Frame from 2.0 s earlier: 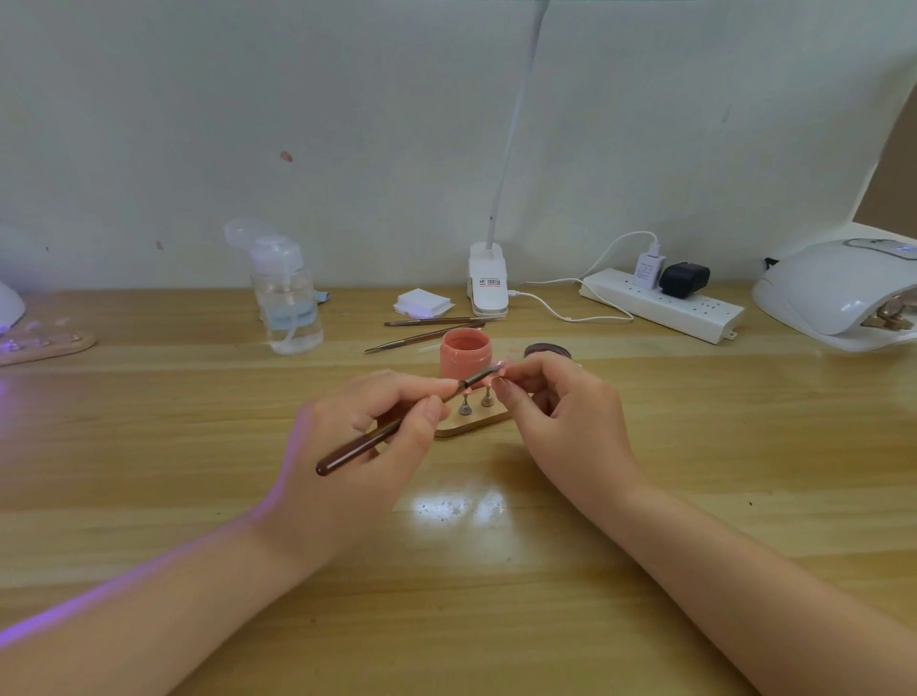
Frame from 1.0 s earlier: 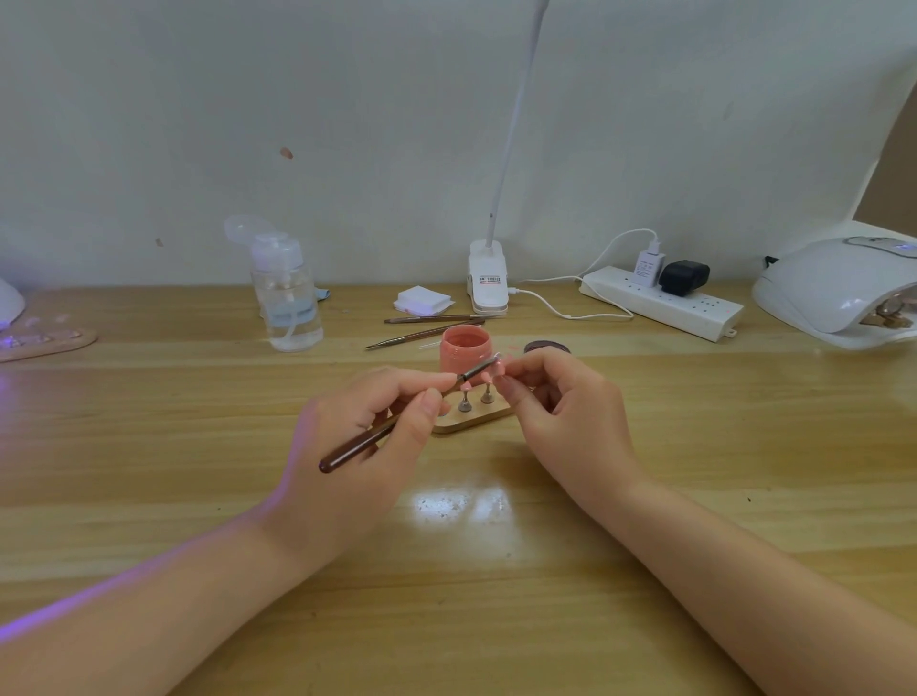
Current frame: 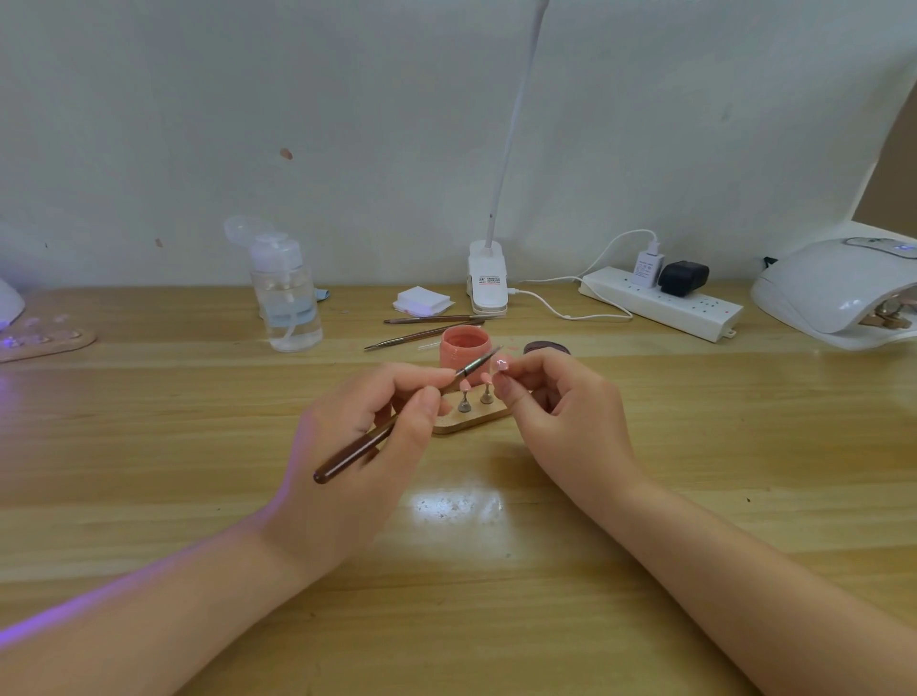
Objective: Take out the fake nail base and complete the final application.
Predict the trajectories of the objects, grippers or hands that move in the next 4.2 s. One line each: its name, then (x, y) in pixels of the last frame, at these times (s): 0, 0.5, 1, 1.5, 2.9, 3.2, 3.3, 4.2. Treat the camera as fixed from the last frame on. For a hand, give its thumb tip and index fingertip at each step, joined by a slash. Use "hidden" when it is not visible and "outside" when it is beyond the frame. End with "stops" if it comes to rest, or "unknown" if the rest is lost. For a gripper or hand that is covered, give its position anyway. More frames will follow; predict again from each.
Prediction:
brown-handled nail brush: (408, 413) (410, 418) (404, 414) (419, 419) (418, 427) (414, 424) (418, 430) (405, 432)
left hand: (429, 392)/(459, 375) (432, 400)/(461, 383) (424, 393)/(453, 379) (441, 403)/(469, 383) (443, 409)/(472, 392) (435, 403)/(462, 388) (439, 412)/(470, 398) (427, 404)/(458, 395)

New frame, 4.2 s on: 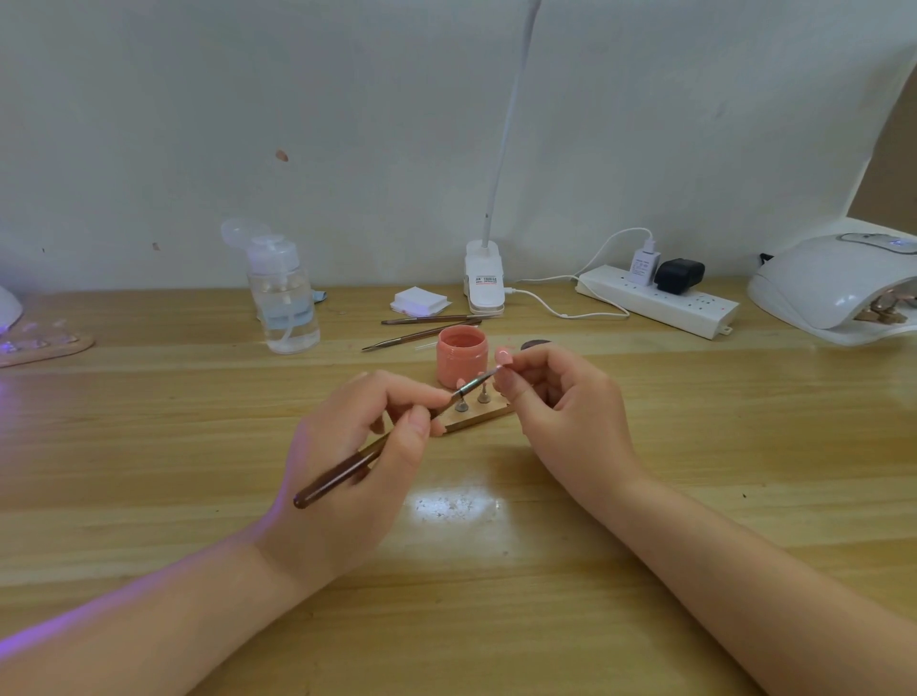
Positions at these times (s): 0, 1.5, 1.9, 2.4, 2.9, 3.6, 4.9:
brown-handled nail brush: (401, 432) (406, 419) (400, 418) (411, 424) (426, 431) (415, 428) (418, 420)
left hand: (423, 404)/(454, 395) (423, 400)/(449, 384) (417, 397)/(442, 380) (430, 407)/(455, 384) (447, 423)/(467, 395) (435, 412)/(461, 386) (435, 407)/(461, 388)

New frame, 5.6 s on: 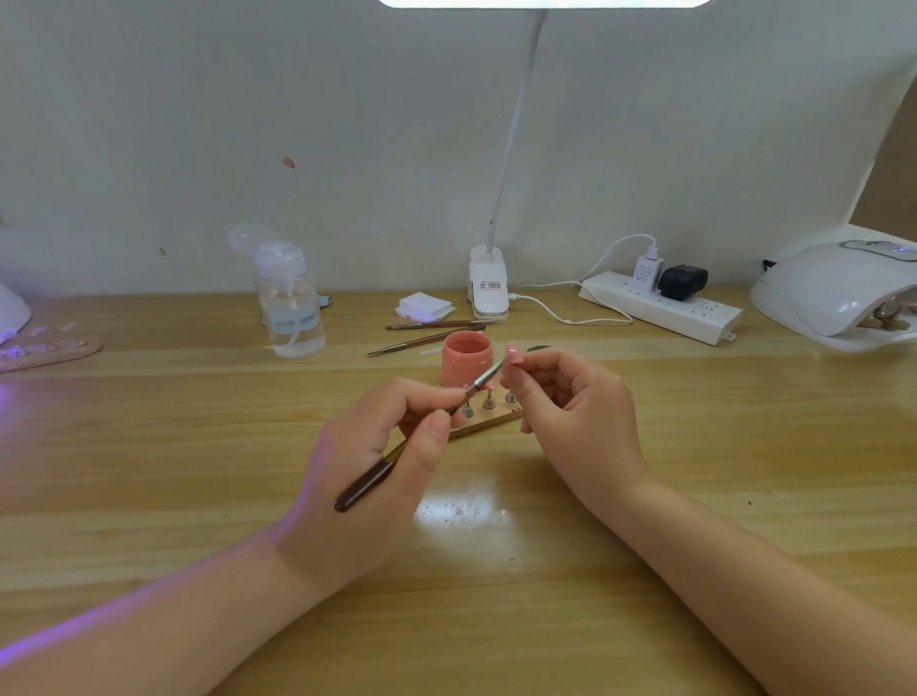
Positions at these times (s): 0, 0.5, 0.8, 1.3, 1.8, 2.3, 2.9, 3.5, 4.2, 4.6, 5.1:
brown-handled nail brush: (424, 431) (417, 433) (418, 439) (430, 420) (423, 436) (430, 428) (425, 428) (427, 429) (415, 438) (407, 427) (376, 382)
pink fake nail on metal peg: (514, 359) (515, 359) (514, 359) (514, 361) (513, 362) (512, 358) (511, 358) (510, 357) (511, 358) (522, 353) (448, 401)
left hand: (441, 413)/(469, 398) (435, 414)/(465, 395) (433, 417)/(467, 406) (452, 409)/(475, 383) (439, 422)/(465, 403) (452, 419)/(475, 390) (448, 418)/(473, 390) (449, 419)/(472, 391) (433, 417)/(460, 403) (428, 407)/(454, 400) (383, 370)/(402, 363)
right hand: (505, 368)/(504, 365) (507, 370)/(504, 363) (508, 371)/(505, 365) (505, 374)/(501, 367) (505, 373)/(502, 375) (505, 372)/(505, 366) (503, 372)/(503, 368) (505, 372)/(506, 365) (507, 374)/(508, 367) (515, 368)/(516, 362) (443, 399)/(453, 418)

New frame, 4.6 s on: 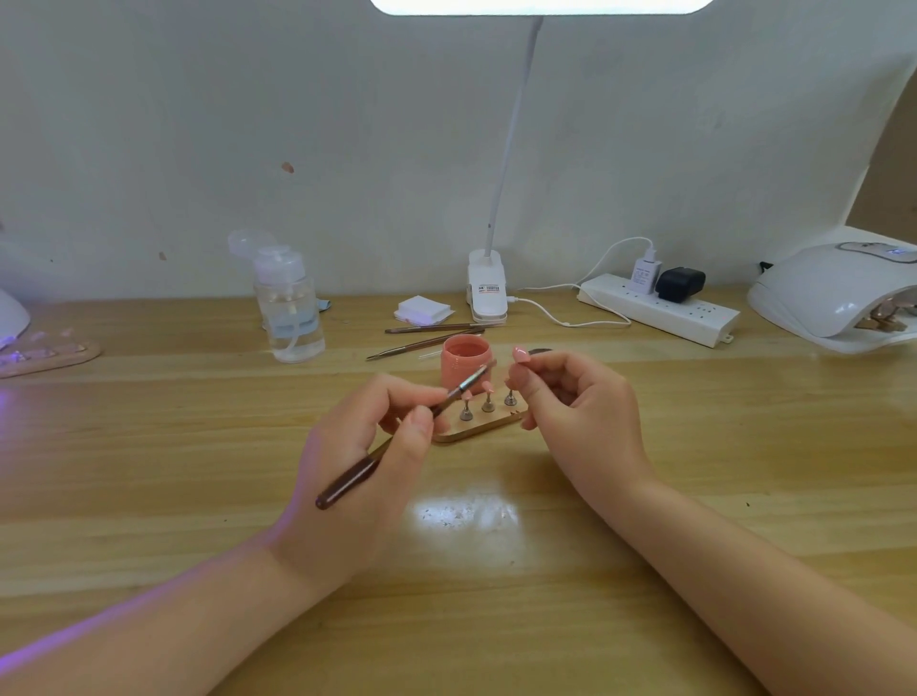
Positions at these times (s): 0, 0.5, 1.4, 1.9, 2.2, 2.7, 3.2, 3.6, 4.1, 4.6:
brown-handled nail brush: (407, 432) (376, 386) (374, 392) (393, 408) (405, 409) (381, 409) (365, 389) (356, 386) (352, 385) (372, 393)
pink fake nail on metal peg: (520, 357) (447, 405) (483, 356) (493, 350) (496, 350) (528, 336) (437, 396) (437, 411) (437, 411) (418, 411)
left hand: (427, 412)/(453, 404) (382, 375)/(401, 367) (385, 372)/(409, 365) (412, 394)/(431, 378) (424, 395)/(443, 380) (399, 386)/(421, 389) (369, 370)/(395, 364) (363, 366)/(389, 361) (359, 368)/(387, 362) (386, 378)/(410, 374)
right hand: (514, 372)/(514, 365) (442, 403)/(453, 421) (484, 361)/(481, 367) (492, 355)/(488, 356) (492, 354)/(487, 356) (521, 343)/(519, 346) (435, 399)/(442, 413) (458, 415)/(459, 424) (521, 409)/(538, 376) (519, 426)/(521, 391)

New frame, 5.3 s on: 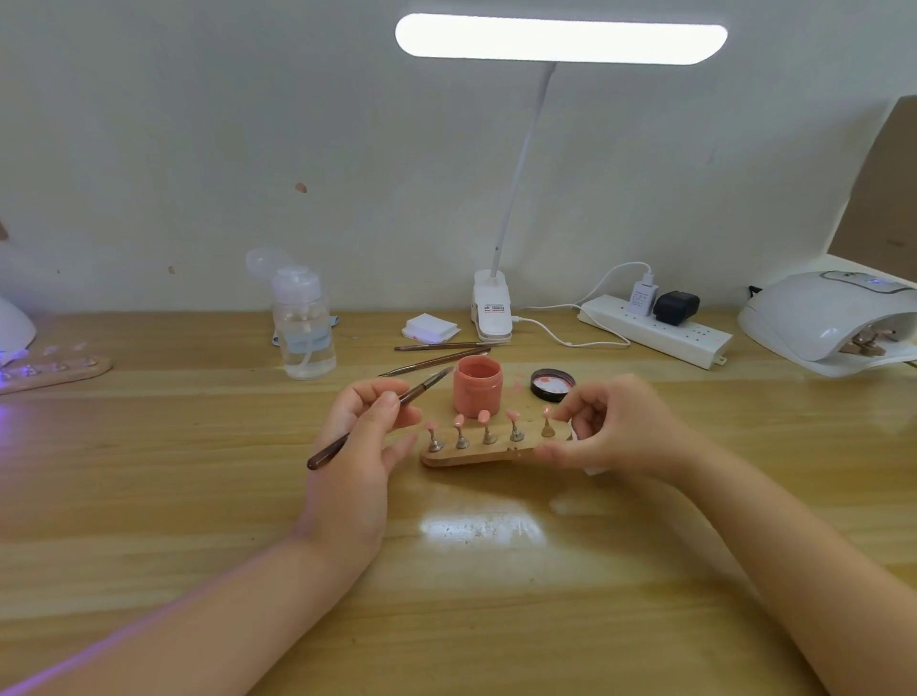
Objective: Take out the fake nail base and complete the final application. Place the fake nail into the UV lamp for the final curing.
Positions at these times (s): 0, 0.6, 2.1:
brown-handled nail brush: (383, 415) (509, 415) (702, 392)
pink fake nail on metal peg: (433, 436) (735, 347) hidden
wooden fake nail base: (496, 446) (795, 376) (884, 349)
left hand: (389, 395)/(414, 390) (531, 398)/(545, 395) (719, 376)/(729, 374)
right hand: (532, 459)/(551, 428) (845, 401)/(866, 393) (886, 356)/(902, 385)

